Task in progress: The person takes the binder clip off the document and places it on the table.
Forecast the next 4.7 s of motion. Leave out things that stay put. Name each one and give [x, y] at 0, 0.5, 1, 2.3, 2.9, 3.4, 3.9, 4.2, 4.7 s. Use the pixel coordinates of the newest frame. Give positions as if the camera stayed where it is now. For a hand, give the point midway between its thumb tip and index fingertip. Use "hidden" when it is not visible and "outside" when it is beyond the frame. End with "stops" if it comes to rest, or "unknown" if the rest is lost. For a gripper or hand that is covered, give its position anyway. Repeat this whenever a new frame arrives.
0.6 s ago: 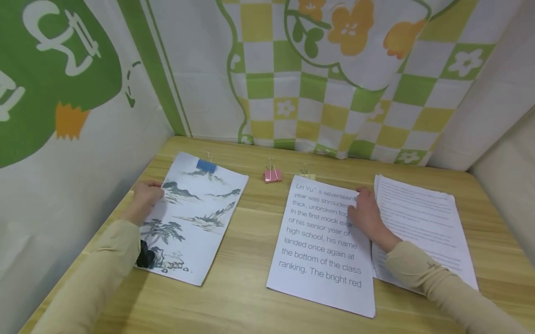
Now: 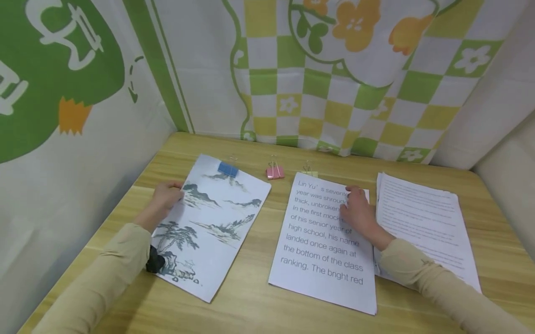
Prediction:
landscape painting document: [210, 225] [216, 231] [221, 229] [224, 233] [224, 239] [224, 243] stops
blue binder clip: [228, 169] [236, 172] [237, 169] [245, 175] [245, 179] [243, 182] stops
left hand: [178, 191] [185, 195] [189, 196] [195, 197] [200, 189] [231, 163] [239, 167] [241, 168] [242, 171]
right hand: [336, 194] [321, 197] [294, 202] [266, 212] stops

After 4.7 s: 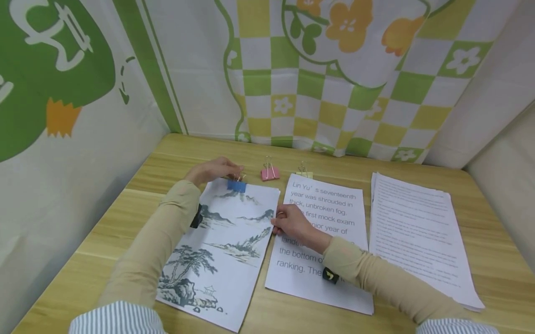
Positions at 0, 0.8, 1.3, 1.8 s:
blue binder clip: [237, 186] [239, 174] stops
left hand: [236, 173] [236, 160] stops

